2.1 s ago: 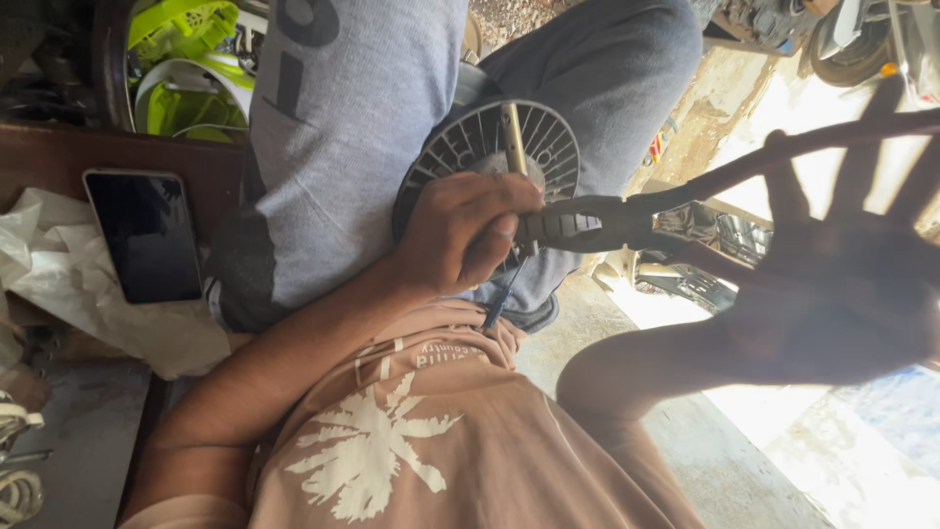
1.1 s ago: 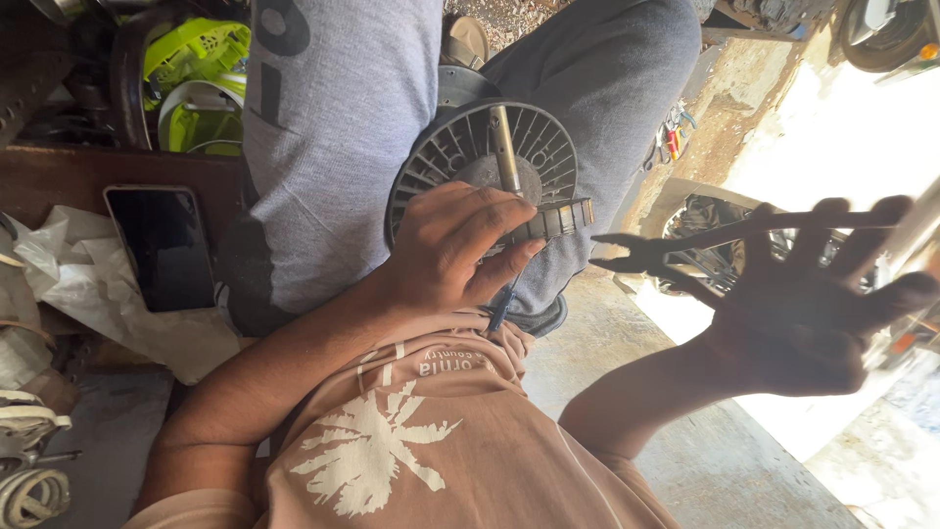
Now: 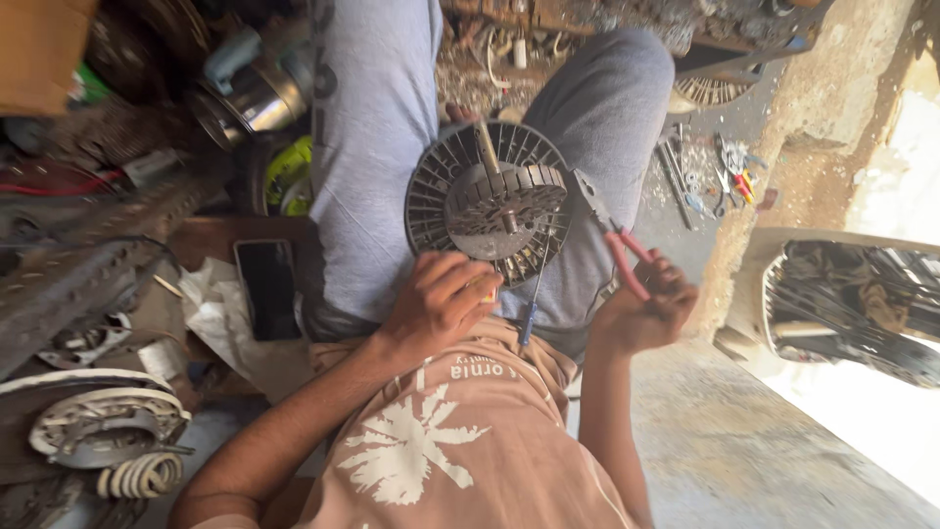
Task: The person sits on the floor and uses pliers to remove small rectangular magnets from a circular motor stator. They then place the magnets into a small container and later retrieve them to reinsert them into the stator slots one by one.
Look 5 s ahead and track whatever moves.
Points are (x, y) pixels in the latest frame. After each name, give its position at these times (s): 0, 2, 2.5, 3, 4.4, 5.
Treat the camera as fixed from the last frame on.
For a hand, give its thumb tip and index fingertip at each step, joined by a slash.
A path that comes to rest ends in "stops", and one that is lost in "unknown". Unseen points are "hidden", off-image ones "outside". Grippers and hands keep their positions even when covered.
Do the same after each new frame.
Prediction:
motor stator with shaft: (504, 198) (504, 198) (504, 198) (504, 198) (504, 198) (535, 203)
right hand: (658, 300)/(668, 297) (609, 185)/(618, 195) (643, 200)/(652, 199) (521, 357)/(536, 346) (656, 50)/(663, 55) (630, 82)/(646, 51)

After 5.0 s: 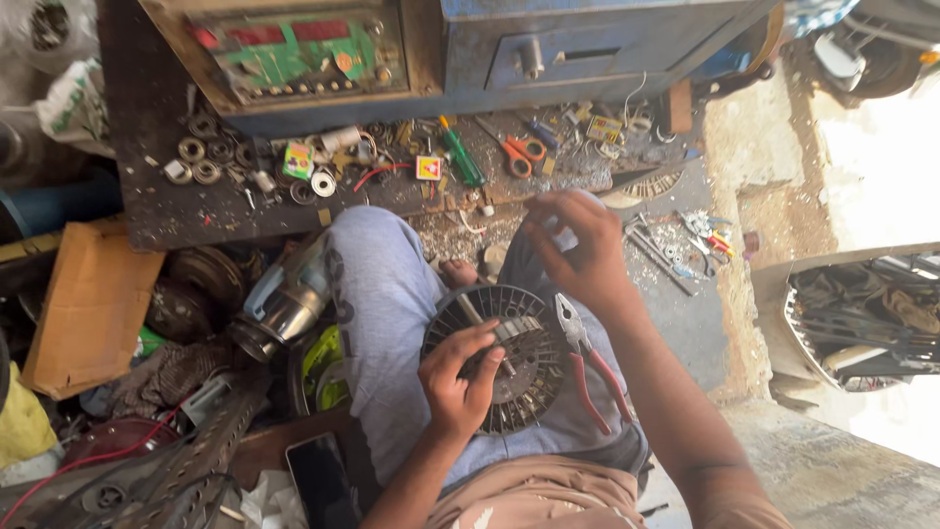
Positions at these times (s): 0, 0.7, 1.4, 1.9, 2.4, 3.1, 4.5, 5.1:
motor stator with shaft: (496, 338) (501, 335) (511, 352) (535, 347) stops
small flat rectangular piece: hidden hidden hidden (548, 418) (544, 434) (536, 419) (545, 422) (533, 447)
left hand: (501, 347)/(490, 334) (425, 332)/(425, 303) (500, 374)/(487, 342) (544, 431)/(531, 411) (541, 430)/(537, 432) (525, 412)/(527, 417) (550, 432)/(539, 426) (512, 419)/(511, 409)
right hand: (529, 226)/(529, 203) (584, 376)/(593, 341) (574, 370)/(579, 360) (566, 423)/(568, 418) (546, 448)/(552, 438) (553, 419)/(542, 412) (545, 432)/(550, 413) (536, 465)/(538, 435)

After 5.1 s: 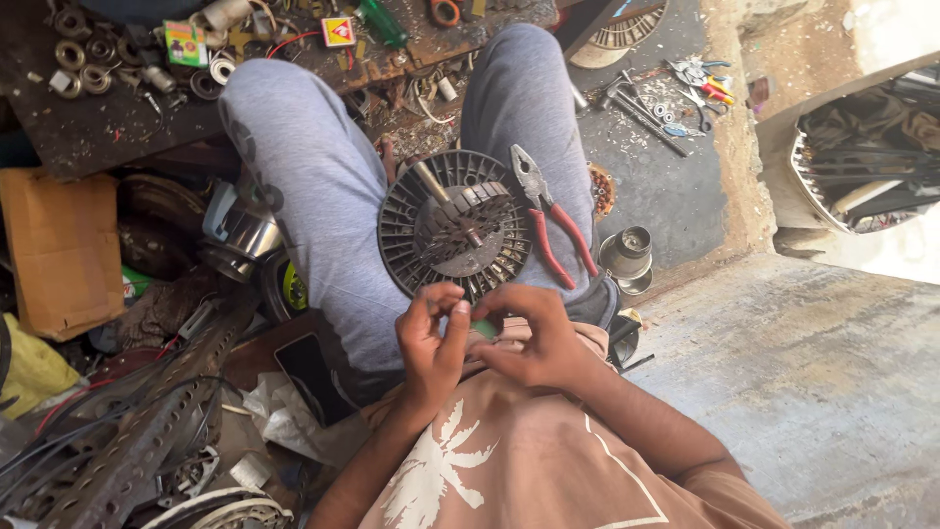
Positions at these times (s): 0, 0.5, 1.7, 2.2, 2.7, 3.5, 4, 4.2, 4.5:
motor stator with shaft: (461, 219) (461, 219) (464, 236) (459, 238) (460, 237) (462, 241) (458, 243) stops
small flat rectangular piece: (482, 328) (470, 327) (502, 218) (491, 205) (487, 207) (490, 205) (484, 207) (472, 219) (466, 233)
left hand: (462, 305)/(460, 295) (461, 322)/(457, 316) (481, 249)/(472, 209) (465, 256)/(451, 220) (471, 237)/(458, 211) (460, 245)/(442, 219) (449, 253)/(425, 232) stops
right hand: (483, 343)/(482, 314) (474, 328)/(470, 324) (505, 227)/(503, 216) (499, 215)/(494, 207) (489, 223)/(484, 216) (491, 215)/(488, 213) (481, 227)/(478, 223) (479, 226)/(475, 225) (475, 239)/(468, 235)

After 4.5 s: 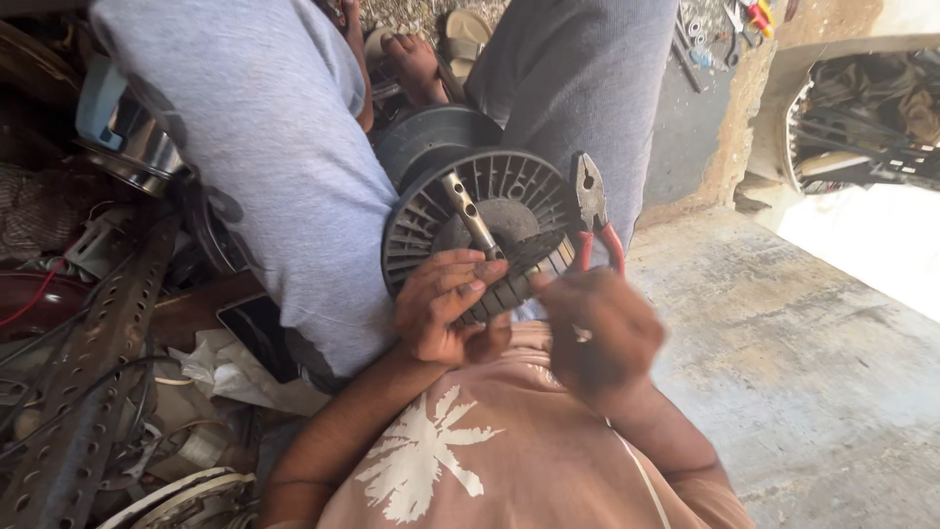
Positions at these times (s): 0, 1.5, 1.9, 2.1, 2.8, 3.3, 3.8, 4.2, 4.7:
motor stator with shaft: (511, 279) (515, 262) (514, 269) (504, 229) (504, 229) (504, 229) (504, 229) (504, 229) (466, 182)
green-handled screwdriver: outside outside outside outside outside outside (885, 47) outside outside
left hand: (507, 300)/(479, 275) (526, 285)/(509, 261) (540, 295)/(513, 270) (479, 28)/outside outside outside (714, 143)/(733, 140) (583, 150)/(609, 95) (419, 191)/(408, 104)
right hand: (547, 283)/(545, 285) (569, 262)/(565, 265) (581, 245)/(580, 234) (606, 228)/(603, 217) (584, 257)/(589, 259) (590, 251)/(592, 246) (752, 101)/(752, 79) outside outside

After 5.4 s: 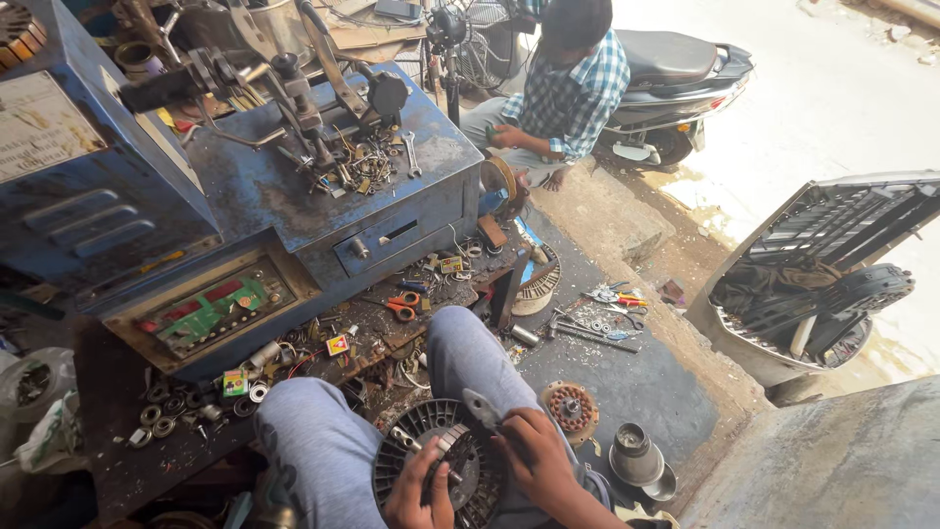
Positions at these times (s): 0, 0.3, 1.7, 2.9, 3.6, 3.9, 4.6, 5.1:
motor stator with shaft: (438, 458) (436, 478) (420, 463) (422, 441) (429, 439) stops
small flat rectangular piece: hidden hidden (428, 459) (437, 417) (435, 427) (438, 423) (440, 418) (439, 427)
left hand: (441, 458)/(434, 444) (425, 476)/(411, 459) (425, 467)/(412, 448) (427, 444)/(416, 428) (429, 437)/(420, 425) (425, 437)/(416, 429) stops
right hand: (499, 442)/(505, 429) (487, 453)/(492, 439) (439, 452)/(434, 454) (448, 434)/(437, 428) (453, 432)/(439, 423) (455, 434)/(443, 421) (456, 423)/(442, 411) (461, 432)/(442, 415)

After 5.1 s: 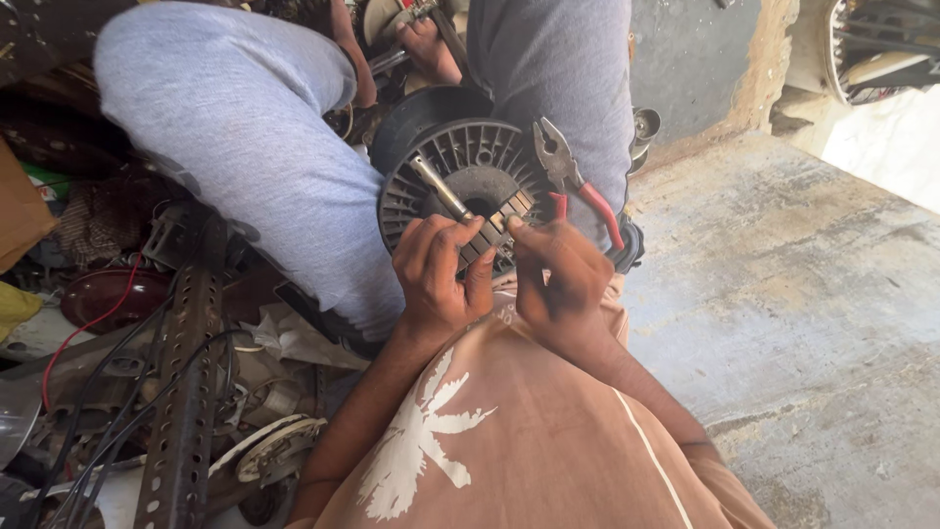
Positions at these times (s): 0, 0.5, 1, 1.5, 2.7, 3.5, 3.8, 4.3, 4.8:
small flat rectangular piece: (507, 220) (515, 209) (513, 207) (533, 192) (515, 199) (501, 213) (536, 215) (526, 203) (520, 208)
left hand: (492, 245)/(475, 221) (492, 244)/(476, 220) (486, 243)/(470, 219) (473, 251)/(456, 230) (456, 269)/(443, 240) (458, 271)/(443, 240) (466, 269)/(448, 241) (500, 239)/(497, 207) (501, 237)/(479, 231)

